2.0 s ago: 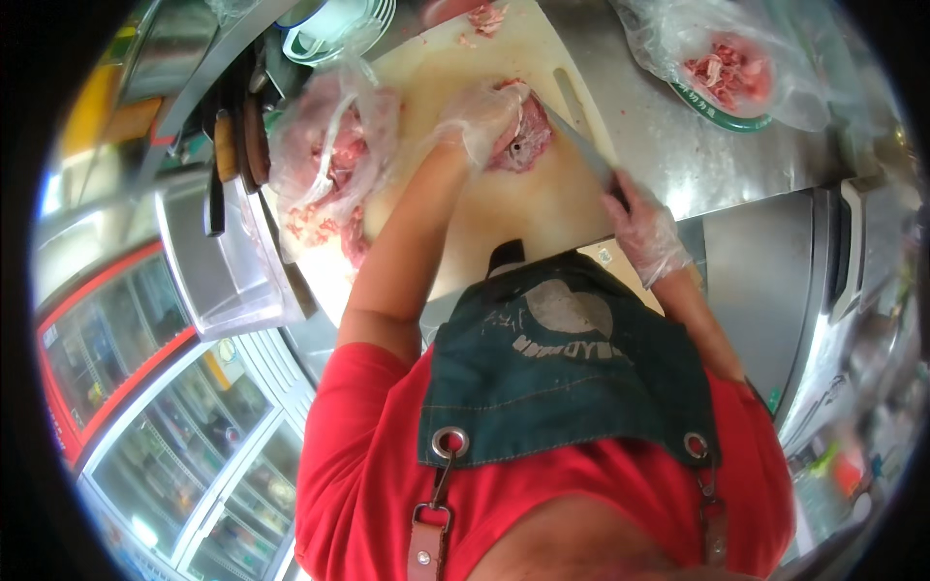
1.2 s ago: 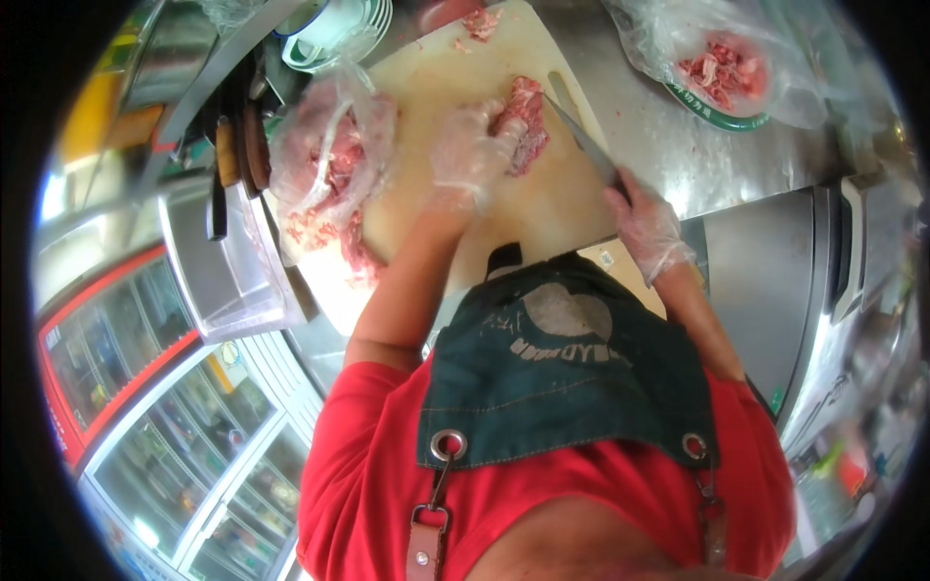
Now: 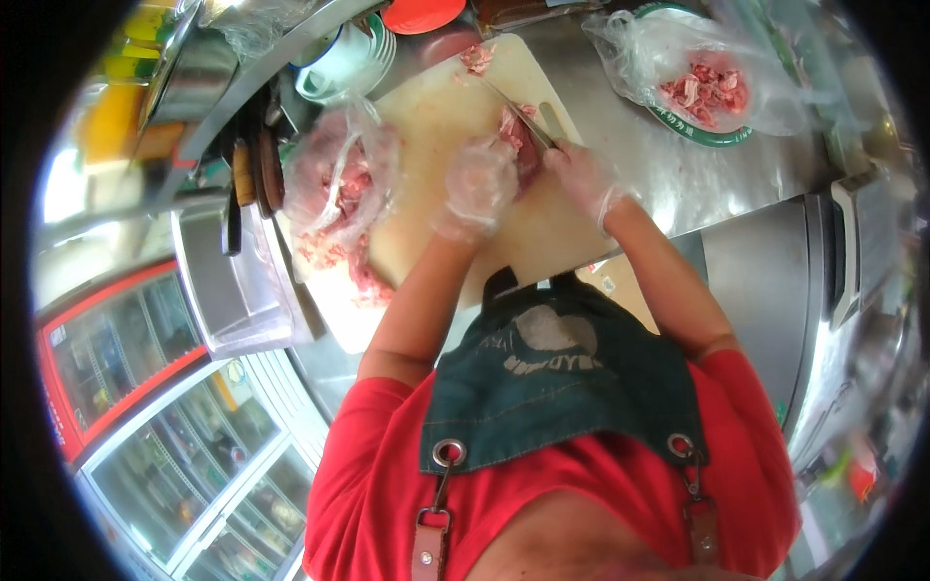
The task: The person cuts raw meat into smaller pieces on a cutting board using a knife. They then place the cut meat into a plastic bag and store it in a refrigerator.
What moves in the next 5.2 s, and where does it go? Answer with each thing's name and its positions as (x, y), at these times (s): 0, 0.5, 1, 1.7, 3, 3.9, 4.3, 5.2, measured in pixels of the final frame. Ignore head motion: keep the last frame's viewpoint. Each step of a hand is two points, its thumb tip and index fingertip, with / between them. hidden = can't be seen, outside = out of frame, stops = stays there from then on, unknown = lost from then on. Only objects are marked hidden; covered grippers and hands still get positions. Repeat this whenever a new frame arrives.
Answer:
pointed kitchen knife: (541, 135) (562, 141) (585, 173) (584, 165) (571, 131) (600, 145) (586, 139) (541, 124)
left hand: (505, 166)/(512, 154) (486, 145)/(472, 132) (482, 141)/(477, 145) (487, 144)/(476, 143) (513, 167)/(512, 147) (525, 152)/(517, 123) (520, 147)/(513, 125) (524, 159)/(510, 135)
right hand: (546, 159)/(554, 156) (575, 162)/(574, 154) (606, 201)/(609, 172) (609, 198)/(608, 163) (626, 144)/(598, 117) (640, 176)/(626, 138) (633, 158)/(610, 126) (573, 148)/(556, 110)

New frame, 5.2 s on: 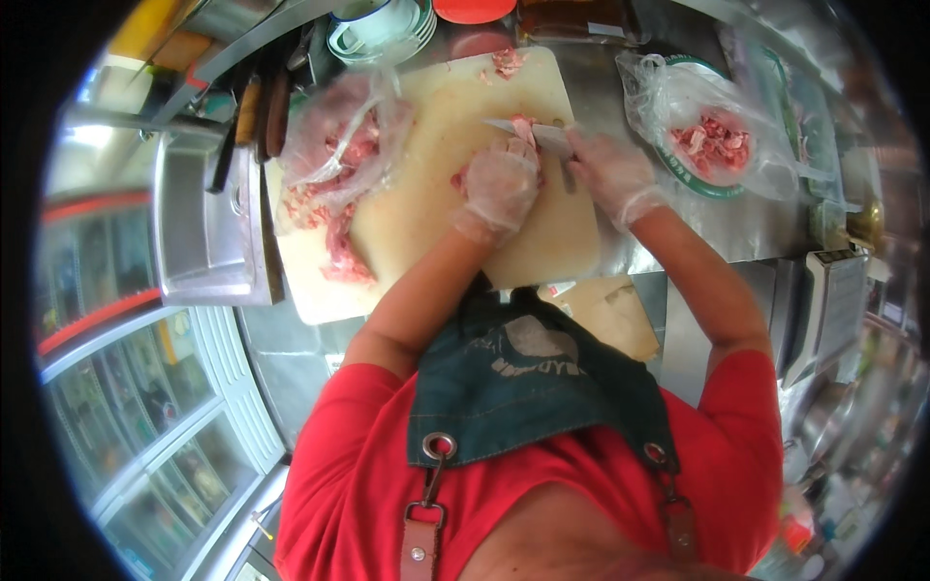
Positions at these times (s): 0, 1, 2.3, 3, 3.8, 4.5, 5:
pointed kitchen knife: (552, 138) (617, 168) (570, 201) (581, 196) (564, 208) (589, 185) (557, 218)
large piece of red meat: (523, 153) (523, 170) (508, 168) (505, 164) (500, 170) (517, 67) (513, 128)
left hand: (527, 167)/(520, 141) (517, 143)/(492, 109) (505, 133)/(502, 132) (527, 115)/(525, 126) (494, 148)/(488, 163) (484, 104)/(492, 105) (490, 181)/(496, 193)
right hand: (577, 167)/(570, 129) (620, 200)/(636, 177) (583, 227)/(574, 221) (591, 227)/(587, 218) (578, 237)/(569, 226) (600, 216)/(591, 203) (563, 243)/(568, 233)

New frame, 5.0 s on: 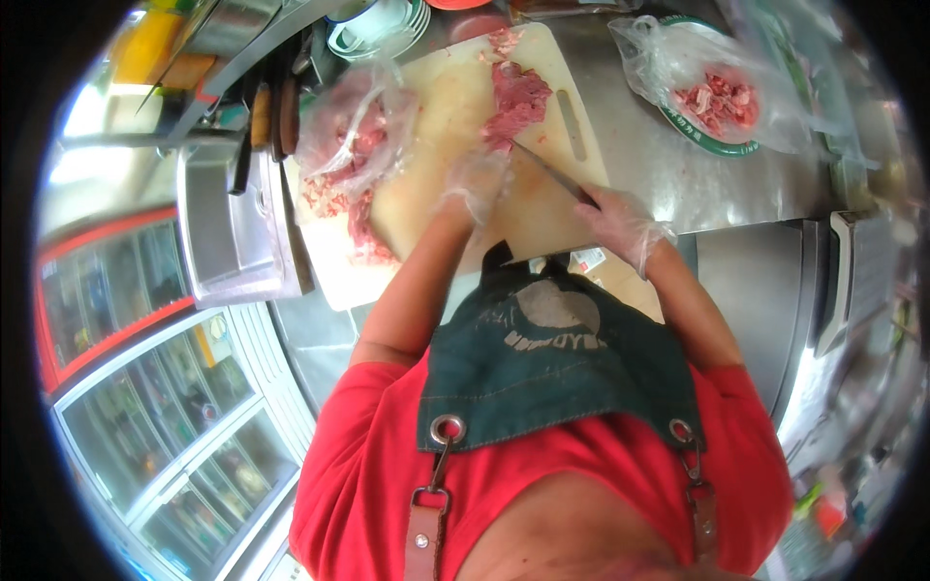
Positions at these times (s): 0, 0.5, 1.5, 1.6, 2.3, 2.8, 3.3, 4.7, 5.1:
pointed kitchen knife: (570, 186) (570, 186) (537, 170) (541, 172) (538, 173) (557, 200) (546, 176) (545, 220) (544, 228)
large piece of red meat: (517, 102) (517, 107) (508, 121) (511, 118) (514, 128) (527, 131) (522, 124) (552, 116) (552, 116)
small fatty strip of meat: hidden hidden hidden hidden hidden hidden (511, 169) (483, 181) (494, 182)
left hand: (501, 155)/(508, 166) (503, 165)/(497, 168) (504, 183)/(496, 185) (510, 184)/(499, 185) (516, 200)/(512, 200) (513, 203)/(510, 205) (504, 209)/(501, 208) (479, 206)/(471, 208) (482, 222)/(481, 225)
right hand: (578, 209)/(583, 200) (588, 206)/(596, 206) (549, 184)/(560, 180) (553, 182)/(561, 198) (541, 182)/(555, 182) (573, 218)/(587, 215) (555, 181)/(557, 204) (558, 244)/(571, 232) (559, 254)/(571, 244)

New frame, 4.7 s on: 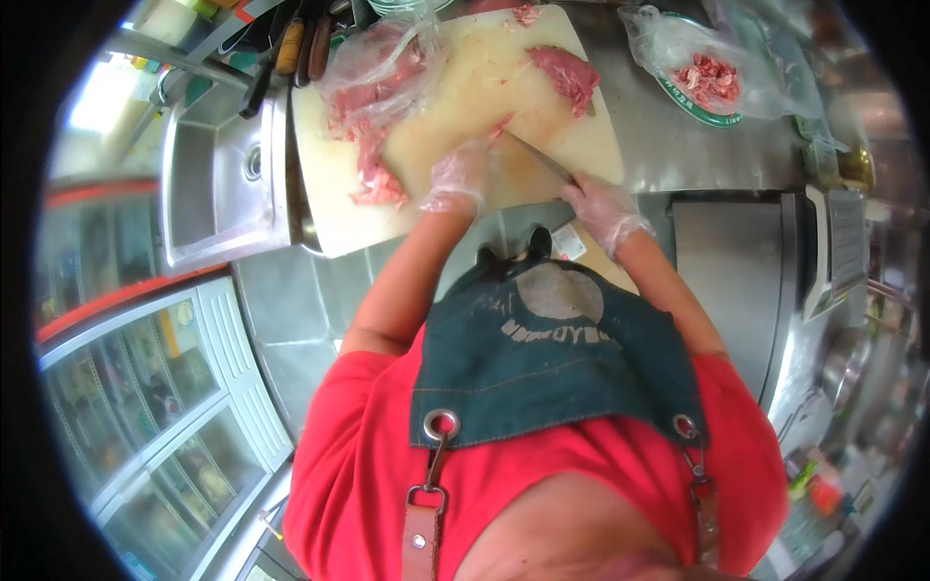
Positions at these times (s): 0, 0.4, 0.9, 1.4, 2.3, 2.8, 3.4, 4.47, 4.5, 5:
pointed kitchen knife: (557, 168) (555, 176) (589, 136) (578, 143) (597, 64) (575, 127) (559, 168) (538, 186) stops
small fatty strip of meat: (497, 132) (503, 139) (501, 176) (502, 134) (499, 152) (500, 128) (491, 147) (496, 144) stops
left hand: (495, 150)/(483, 157) (491, 175)/(489, 178) (486, 200)/(482, 195) (500, 137)/(505, 162) (501, 156)/(501, 172) (496, 135)/(505, 147) (461, 189)/(458, 184) (501, 185)/(502, 172) stops
right hand: (570, 189)/(579, 183) (570, 199)/(578, 195) (602, 162)/(609, 158) (591, 168)/(597, 149) (612, 81)/(613, 68) (597, 161)/(595, 146) (575, 185)/(579, 183) (554, 213)/(562, 207) (554, 212)/(562, 205) (551, 199)/(554, 203)

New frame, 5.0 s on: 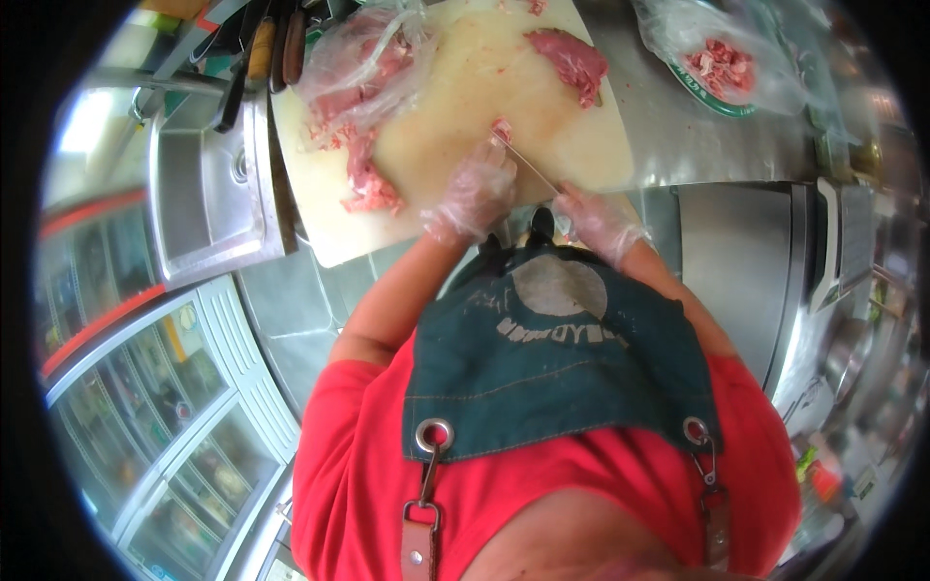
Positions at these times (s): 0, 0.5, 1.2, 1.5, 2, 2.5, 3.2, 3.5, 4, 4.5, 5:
pointed kitchen knife: (543, 179) (553, 173) (559, 169) (579, 131) (567, 76) (599, 44) (587, 162) (597, 163) (606, 157) (545, 163) (545, 160)
small fatty strip of meat: (500, 135) (500, 135) (505, 125) (502, 129) (501, 132) (504, 132) (499, 137) (492, 148) (504, 107) (484, 129) (482, 136)
left hand: (508, 182)/(505, 171) (509, 178)/(507, 163) (511, 176)/(508, 161) (509, 179)/(506, 164) (508, 175)/(504, 163) (508, 173)/(508, 149) (476, 143)/(484, 122) (501, 122)/(502, 113) (482, 104)/(475, 97) (479, 146)/(467, 148) (463, 188)/(458, 175)
right hand: (556, 198)/(559, 200) (571, 198)/(578, 183) (580, 193)/(584, 173) (599, 161)/(602, 141) (586, 111)/(597, 87) (613, 64)/(626, 62) (607, 194)/(611, 180) (610, 193)/(616, 177) (616, 185)/(622, 170) (563, 191)/(571, 173) (562, 188)/(569, 173)

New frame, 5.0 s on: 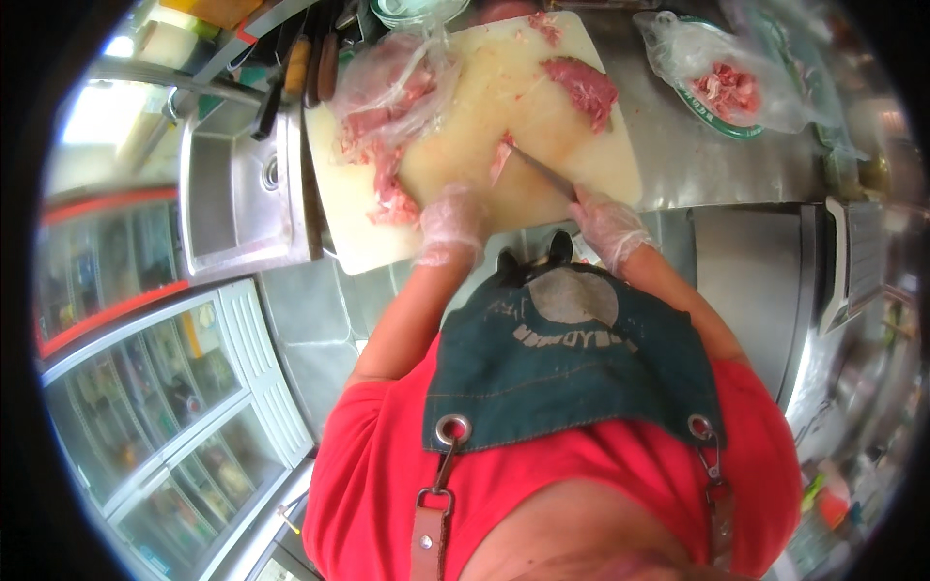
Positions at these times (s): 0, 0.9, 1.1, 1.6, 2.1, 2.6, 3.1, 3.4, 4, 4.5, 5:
pointed kitchen knife: (558, 182) (558, 167) (557, 165) (561, 163) (559, 136) (584, 146) (587, 145) (556, 178) (573, 173) (570, 179) (571, 184)
small fatty strip of meat: (500, 158) (511, 143) (512, 136) (517, 130) (517, 133) (506, 146) (500, 133) (489, 147) (462, 155) (645, 103) hidden
left hand: (481, 207)/(477, 194) (516, 177)/(515, 156) (516, 169)/(514, 153) (514, 154)/(516, 141) (514, 156)/(514, 146) (497, 163)/(484, 161) (496, 136)/(493, 152) (483, 166)/(470, 176) (478, 156)/(481, 159) (658, 108)/(644, 110) (684, 80)/(659, 79)
right hand: (574, 208)/(581, 195) (576, 192)/(582, 178) (574, 185)/(574, 179) (576, 188)/(582, 176) (570, 165)/(577, 156) (597, 170)/(603, 158) (598, 169)/(605, 159) (575, 204)/(579, 184) (588, 197)/(592, 179) (581, 201)/(586, 182) (581, 203)/(585, 186)

